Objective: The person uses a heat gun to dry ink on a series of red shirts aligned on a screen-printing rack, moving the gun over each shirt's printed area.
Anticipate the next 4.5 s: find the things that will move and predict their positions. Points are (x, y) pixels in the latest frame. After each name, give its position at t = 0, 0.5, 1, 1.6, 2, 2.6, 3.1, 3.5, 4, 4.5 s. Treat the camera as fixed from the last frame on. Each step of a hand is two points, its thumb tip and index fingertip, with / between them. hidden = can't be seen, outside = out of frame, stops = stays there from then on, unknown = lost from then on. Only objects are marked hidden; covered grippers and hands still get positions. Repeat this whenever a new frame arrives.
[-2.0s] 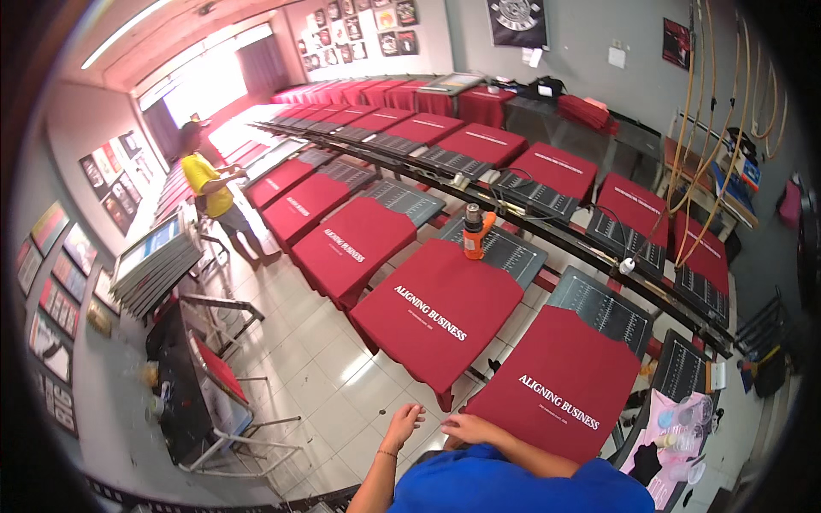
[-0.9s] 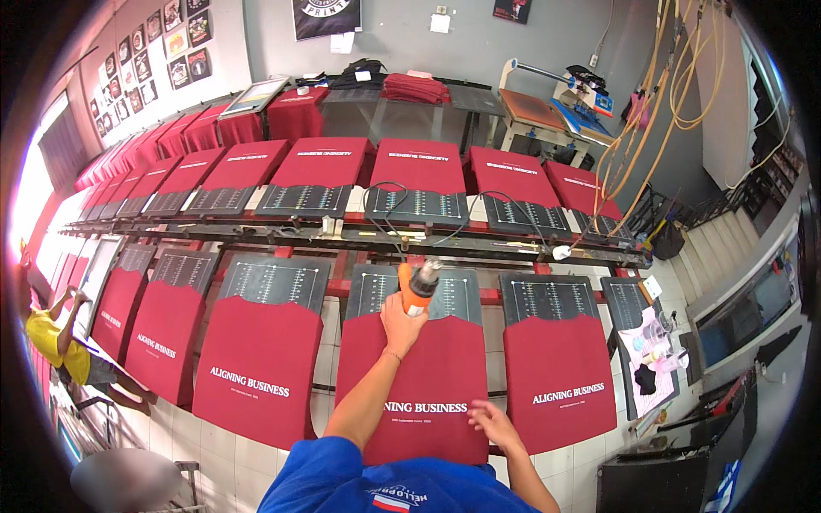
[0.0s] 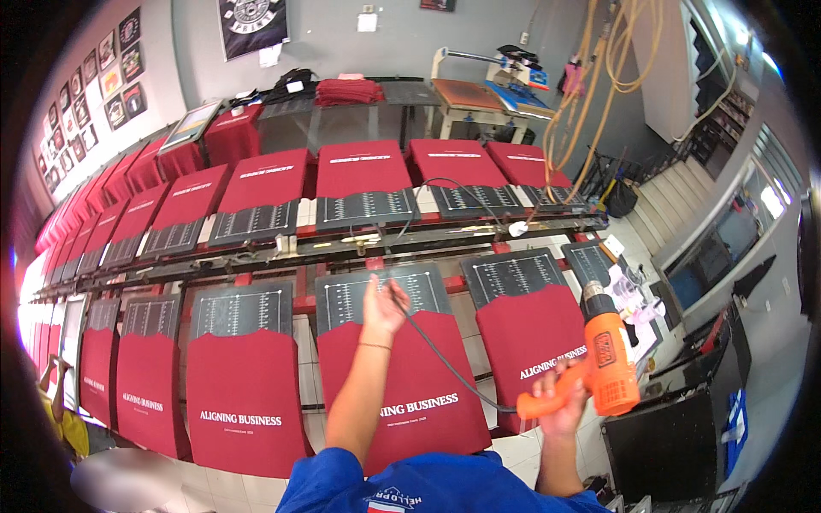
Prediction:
orange heat gun: (605, 362) (666, 410) (675, 383) (626, 330) (620, 325) (608, 332) (608, 331) (608, 334) (606, 337) (600, 336)
power cord with white socket: (517, 228) (493, 205) (237, 159) (294, 431) (253, 455) (349, 295) (400, 325) (375, 283) (433, 292) (495, 295)
left hand: (369, 274)/(390, 278) (195, 202)/(214, 199) (91, 326)/(96, 318) outside outside (312, 483)/(311, 489) (367, 484)/(330, 485) (379, 477)/(355, 470) (406, 437)/(388, 427) (675, 359)/(673, 358)
right hand: (579, 382)/(572, 364) (659, 426)/(675, 414) (663, 397)/(667, 390) (631, 349)/(625, 345) (632, 344)/(624, 339) (618, 351)/(612, 351) (618, 350)/(613, 350) (618, 352)/(613, 353) (616, 355)/(610, 355) (613, 355)/(606, 355)

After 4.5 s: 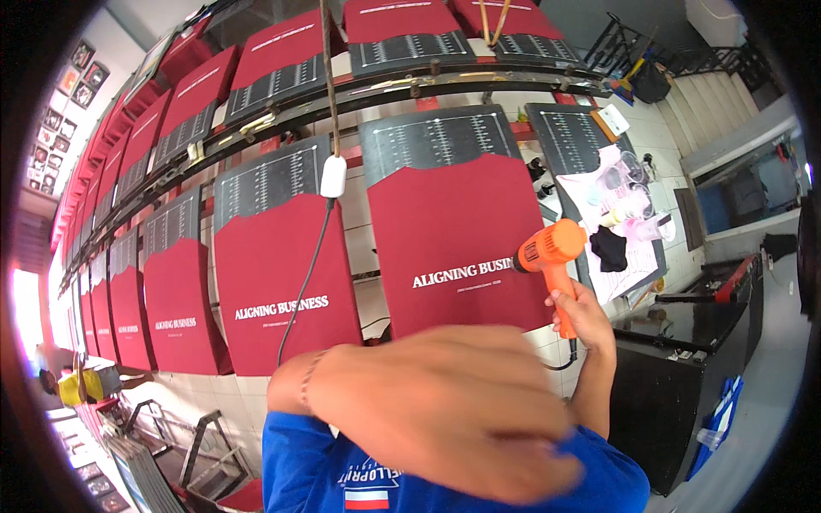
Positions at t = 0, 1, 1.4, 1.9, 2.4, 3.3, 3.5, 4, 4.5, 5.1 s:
orange heat gun: (552, 251) (542, 252) (536, 250) (523, 253) (514, 255) (496, 256) (492, 258) (482, 260) (471, 260) (459, 262)
power cord with white socket: (333, 177) (333, 177) (331, 175) (257, 208) (276, 226) (253, 242) (254, 241) (250, 237) (238, 233) (253, 236)
left hand: (540, 450)/(537, 444) (288, 287)/(281, 274) (303, 316)/(297, 307) (270, 338)/(272, 345) (275, 343)/(274, 346) (256, 346)/(254, 347) stops
right hand: (555, 292)/(549, 287) (543, 297)/(538, 293) (538, 296)/(534, 291) (532, 298)/(528, 295) (523, 297)/(520, 296) (499, 297)/(498, 296) (495, 300)/(495, 299) (485, 305)/(483, 301) (472, 308)/(472, 301) (464, 308)/(463, 303)

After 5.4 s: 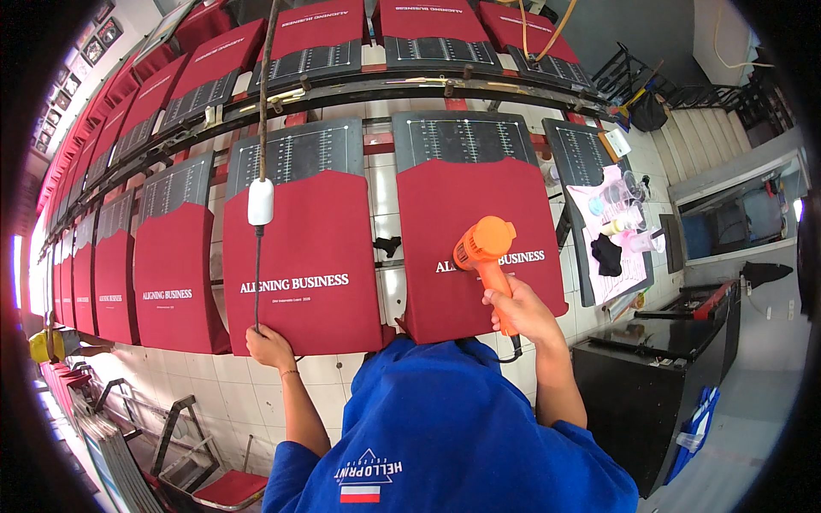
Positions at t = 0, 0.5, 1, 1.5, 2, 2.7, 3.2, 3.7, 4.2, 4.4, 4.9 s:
orange heat gun: (485, 248) (472, 249) (465, 249) (471, 247) (516, 266) (526, 266) (553, 266) (491, 273) (345, 266) (343, 266) (342, 272)
power cord with white socket: (260, 203) (268, 207) (271, 207) (261, 203) (255, 209) (251, 207) (247, 207) (170, 244) (124, 261) (165, 235) (158, 224)
left hand: (258, 326)/(257, 329) (259, 325)/(256, 328) (259, 325)/(255, 328) (259, 325)/(256, 328) (258, 325)/(255, 329) (256, 325)/(254, 331) (254, 325)/(252, 330) (194, 340)/(195, 345) (153, 335)/(152, 336) (170, 329)/(165, 328) (170, 329)/(163, 326)
right hand: (490, 291)/(486, 287) (481, 291)/(478, 290) (471, 294)/(471, 292) (478, 291)/(477, 288) (519, 309)/(514, 304) (528, 308)/(523, 300) (553, 304)/(547, 301) (492, 314)/(486, 308) (342, 310)/(347, 307) (338, 308)/(343, 307) (339, 316)/(346, 310)

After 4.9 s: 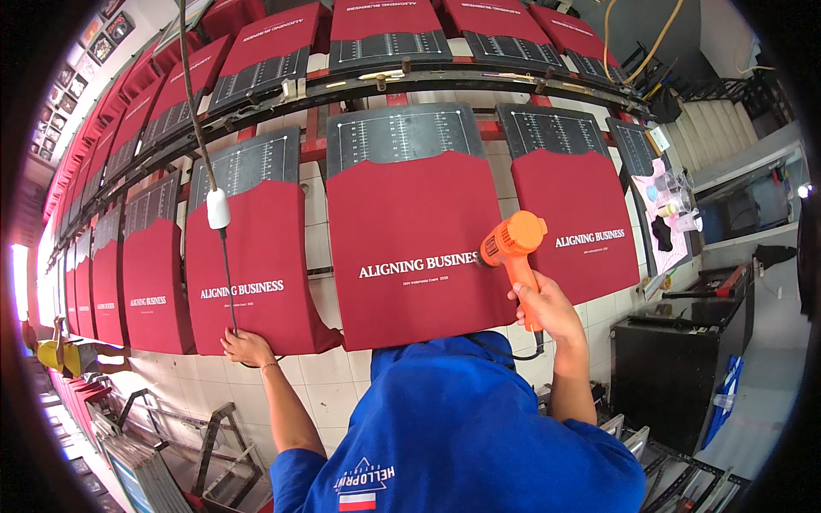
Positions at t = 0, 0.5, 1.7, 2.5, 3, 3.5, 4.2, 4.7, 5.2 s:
orange heat gun: (513, 244) (502, 243) (466, 244) (437, 248) (422, 250) (411, 252) (391, 251) (377, 253) (362, 254)
power cord with white socket: (218, 209) (228, 216) (227, 210) (244, 204) (256, 204) stops
right hand: (518, 284)/(512, 281) (506, 286)/(502, 283) (474, 287)/(469, 282) (442, 291)/(441, 289) (429, 293)/(429, 291) (418, 295)/(418, 291) (398, 298)/(399, 294) (387, 298)/(389, 293) (375, 300)/(377, 296)

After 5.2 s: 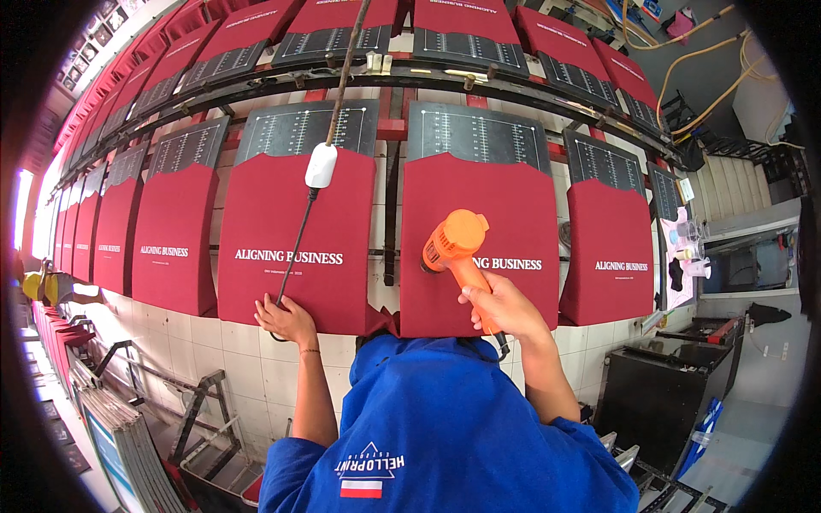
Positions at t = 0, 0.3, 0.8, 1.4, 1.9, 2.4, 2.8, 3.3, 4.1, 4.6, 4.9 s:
orange heat gun: (455, 244) (454, 244) (507, 267) (550, 274) (543, 273) (484, 265) (339, 243) (334, 240) (323, 245) (307, 242) (296, 242)
power cord with white socket: (322, 167) (322, 167) (315, 166) (312, 166) (303, 170) (214, 210) (140, 201) (166, 189) (160, 186) (174, 191) (167, 184)
right hand: (465, 289)/(460, 286) (462, 291)/(458, 287) (509, 310)/(503, 304) (546, 312)/(539, 306) (542, 312)/(534, 308) (483, 308)/(476, 301) (333, 289)/(337, 287) (320, 282)/(330, 278) (313, 289)/(323, 284) (299, 287)/(307, 284) (293, 285)/(300, 283)

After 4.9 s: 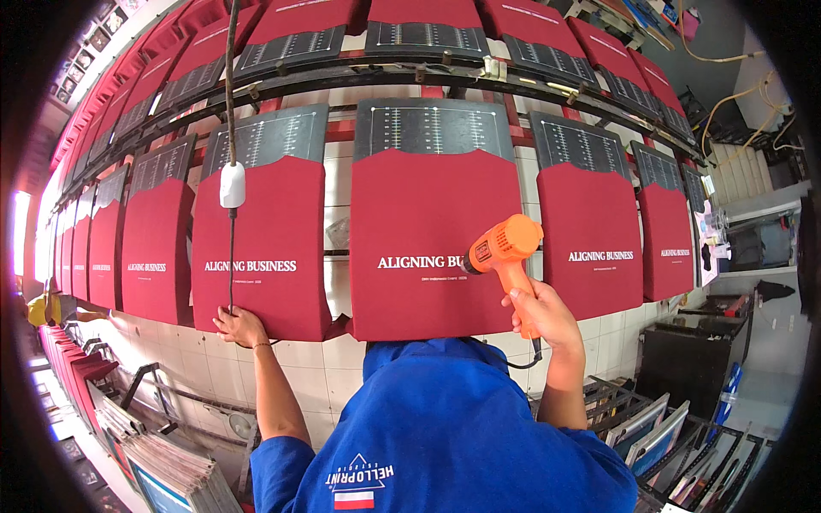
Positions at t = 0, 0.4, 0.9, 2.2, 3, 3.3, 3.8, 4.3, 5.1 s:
orange heat gun: (504, 248) (494, 245) (482, 245) (445, 246) (428, 244) (416, 246) (407, 246) (397, 246) (425, 245)
power cord with white socket: (232, 185) (244, 190) (238, 186) (265, 189) (285, 179) stops
right hand: (514, 291)/(507, 287) (502, 291)/(496, 287) (492, 291)/(485, 285) (452, 290)/(448, 288) (427, 292)/(427, 286) (421, 293)/(419, 285) unknown

